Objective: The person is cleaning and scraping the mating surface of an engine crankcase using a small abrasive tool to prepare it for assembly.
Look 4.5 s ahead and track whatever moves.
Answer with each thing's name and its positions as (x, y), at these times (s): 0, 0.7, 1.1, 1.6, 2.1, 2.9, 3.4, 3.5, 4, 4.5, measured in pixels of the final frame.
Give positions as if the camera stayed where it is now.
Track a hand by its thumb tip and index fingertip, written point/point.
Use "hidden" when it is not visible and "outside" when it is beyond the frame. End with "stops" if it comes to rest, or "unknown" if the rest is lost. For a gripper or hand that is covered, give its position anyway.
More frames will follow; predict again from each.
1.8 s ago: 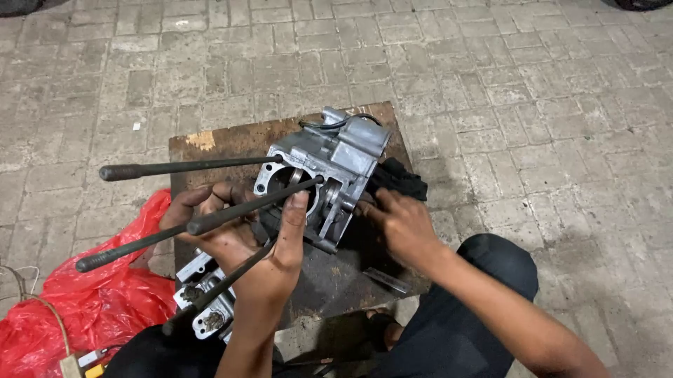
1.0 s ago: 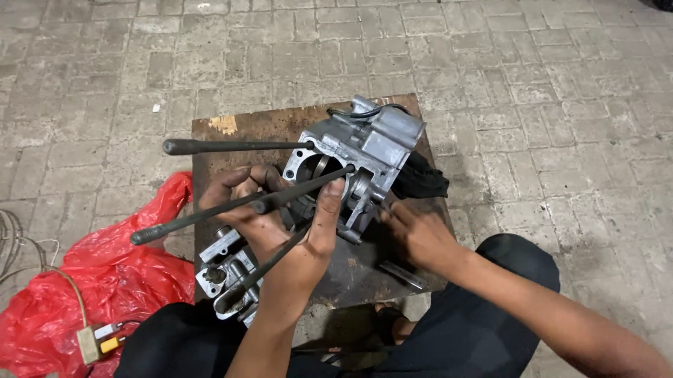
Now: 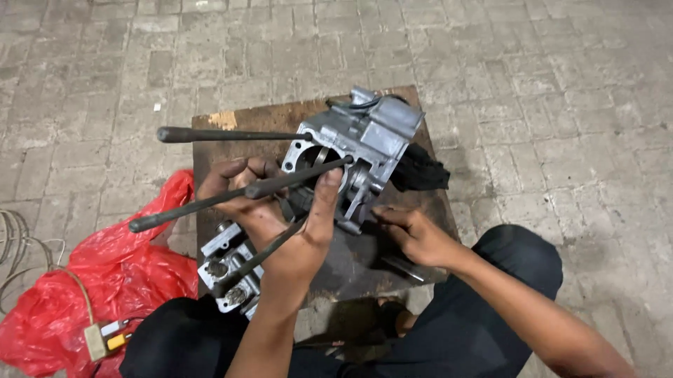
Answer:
silver engine crankcase with four long studs: (351, 160) (350, 160) (350, 157) (352, 157) (357, 155) (366, 188) (364, 183) (362, 184) (353, 174) (345, 171)
folded dark grey sandpaper: (379, 217) (390, 193) (379, 223) (391, 197) (400, 197) (449, 196) (423, 179) (425, 180) (404, 181) (384, 189)
left hand: (331, 173)/(267, 169) (326, 175)/(249, 167) (326, 171)/(259, 169) (330, 171)/(252, 166) (337, 162)/(274, 159) (373, 134)/(286, 68) (381, 146)/(294, 64) (385, 144)/(300, 61) (380, 136)/(304, 56) (369, 134)/(279, 69)
right hand: (395, 233)/(375, 222) (397, 204)/(382, 198) (387, 227)/(367, 218) (407, 218)/(387, 200) (396, 207)/(396, 191) (436, 198)/(432, 189) (416, 189)/(407, 177) (414, 192)/(410, 180) (413, 187)/(405, 174) (393, 195)/(386, 181)

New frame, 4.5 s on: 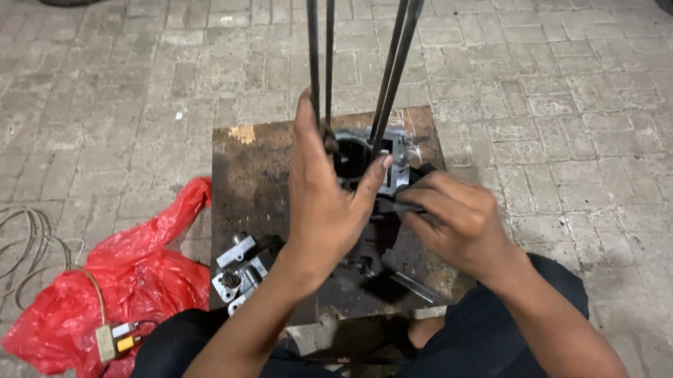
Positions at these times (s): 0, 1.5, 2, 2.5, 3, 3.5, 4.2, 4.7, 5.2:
folded dark grey sandpaper: (400, 206) (405, 197) (462, 171) (403, 198) (401, 179) (386, 210) (403, 211) (447, 207) (459, 204)
left hand: (389, 152)/(305, 87) (379, 158)/(301, 103) (373, 147)/(292, 89) (378, 151)/(297, 91) (372, 152)/(292, 94) (379, 151)/(300, 92) (382, 155)/(303, 92) (381, 157)/(311, 97) (384, 157)/(314, 116)
right hand: (408, 212)/(402, 198) (395, 206)/(392, 191) (445, 172)/(453, 161) (389, 190)/(397, 191) (388, 181)/(389, 175) (393, 210)/(391, 203) (415, 201)/(398, 206) (440, 221)/(434, 208) (459, 209)/(449, 207)

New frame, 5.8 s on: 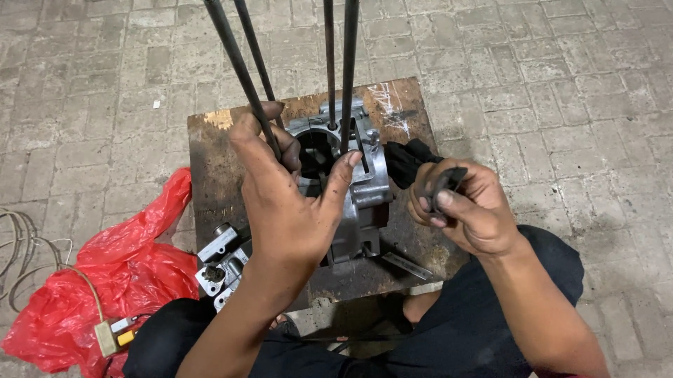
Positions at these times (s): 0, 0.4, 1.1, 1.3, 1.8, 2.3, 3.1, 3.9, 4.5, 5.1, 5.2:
silver engine crankcase with four long studs: (340, 176) (339, 177) (342, 179) (341, 179) (339, 180) (337, 181) (339, 180) (337, 181) (343, 182) (350, 187) (353, 188)
folded dark grey sandpaper: (445, 187) (418, 199) (393, 207) (386, 204) (395, 208) (396, 201) (399, 211) (419, 202) (400, 202) (417, 239) (433, 239)
left hand: (351, 151)/(272, 107) (350, 150)/(271, 107) (354, 168)/(281, 127) (352, 168)/(283, 125) (350, 164)/(280, 126) (347, 165)/(277, 122) (348, 168)/(277, 122) (341, 158)/(275, 112) (351, 172)/(286, 129) (383, 201)/(330, 157) (385, 203)/(335, 160)
right hand: (437, 197)/(435, 199) (400, 209)/(408, 197) (385, 219)/(377, 190) (374, 215)/(377, 197) (387, 216)/(378, 194) (382, 210)/(375, 197) (382, 221)/(379, 206) (399, 205)/(399, 199) (397, 212)/(402, 190) (393, 234)/(387, 205) (406, 228)/(390, 209)

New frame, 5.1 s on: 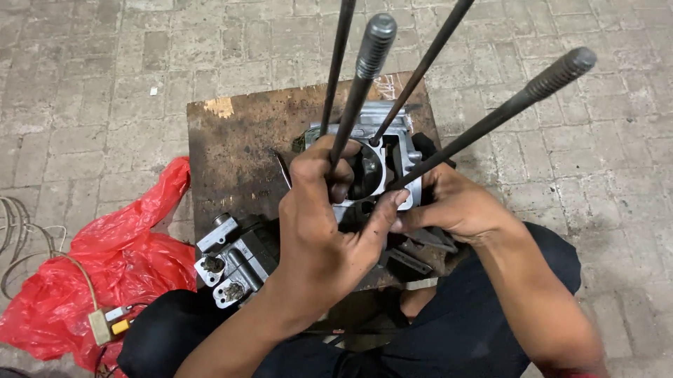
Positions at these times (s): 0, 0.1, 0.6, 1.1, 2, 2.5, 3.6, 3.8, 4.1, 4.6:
folded dark grey sandpaper: (426, 235) (442, 236) (440, 238) (423, 240) (437, 242) (441, 210) (420, 235) (413, 222) (404, 227) (434, 244)
left hand: (398, 195)/(346, 149) (400, 198)/(352, 151) (394, 193)/(347, 146) (394, 195)/(341, 144) (394, 199)/(349, 148) (385, 192)/(336, 144) (390, 196)/(343, 151) (386, 194)/(339, 150) (389, 192)/(342, 145) (392, 199)/(350, 154)
right hand: (401, 229)/(396, 199) (414, 224)/(399, 204) (401, 225)/(392, 204) (392, 225)/(383, 203) (413, 224)/(393, 208) (427, 220)/(427, 220) (407, 233)/(392, 215) (400, 229)/(402, 227) (391, 236)/(392, 211) (414, 224)/(394, 212)

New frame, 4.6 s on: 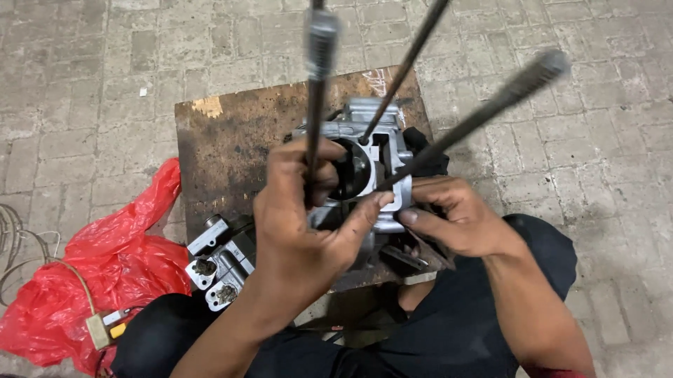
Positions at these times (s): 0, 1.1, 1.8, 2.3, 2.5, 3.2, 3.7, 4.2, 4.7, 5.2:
folded dark grey sandpaper: (426, 239) (432, 229) (421, 211) (406, 224) (405, 221) (410, 212) (399, 220) (409, 217) (397, 220) (406, 221)
left hand: (380, 196)/(335, 152) (390, 202)/(351, 154) (387, 201)/(350, 150) (389, 198)/(347, 152) (386, 196)/(343, 144) (386, 193)/(336, 166) stops
right hand: (405, 220)/(385, 209) (414, 229)/(417, 216) (396, 223)/(409, 179) (421, 237)/(418, 214) (410, 233)/(405, 216) (433, 227)/(422, 202) (415, 224)/(392, 212) (439, 224)/(419, 210) (415, 219)/(398, 218) (429, 227)/(413, 223)

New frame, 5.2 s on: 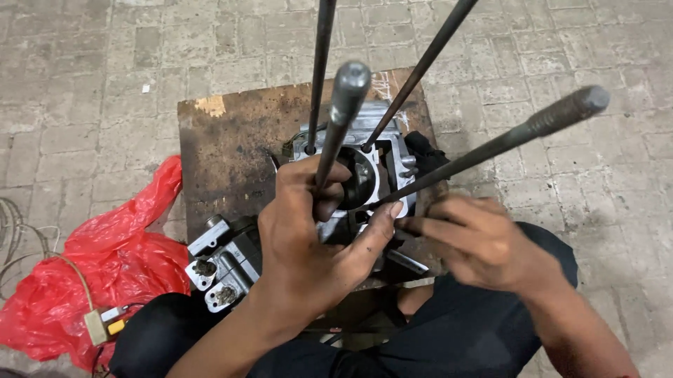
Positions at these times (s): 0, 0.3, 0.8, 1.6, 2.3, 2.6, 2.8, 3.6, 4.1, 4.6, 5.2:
silver engine crankcase with four long studs: (360, 181) (360, 181) (356, 181) (354, 184) (352, 182) (354, 181) (352, 179) (349, 177) (343, 175) (339, 172) (339, 178)
folded dark grey sandpaper: (406, 225) (402, 232) (410, 225) (385, 219) (388, 223) (389, 220) (390, 218) (384, 219) (407, 205) (423, 212) (390, 193)
left hand: (389, 211)/(340, 173) (385, 211)/(340, 171) (387, 204)/(345, 169) (367, 175)/(313, 156) (362, 168)/(311, 150) (364, 171)/(314, 149) (358, 166)/(311, 144) (353, 161)/(301, 142) (344, 143)/(291, 122) (369, 154)/(241, 65) (410, 222)/(356, 184)
right hand: (429, 231)/(413, 228) (419, 238)/(400, 228) (436, 235)/(418, 221) (390, 232)/(401, 229) (377, 222)/(394, 184) (375, 218)/(398, 187) (375, 219)/(398, 183) (370, 215)/(392, 186) (413, 199)/(413, 194) (414, 216)/(426, 192) (395, 211)/(419, 171)

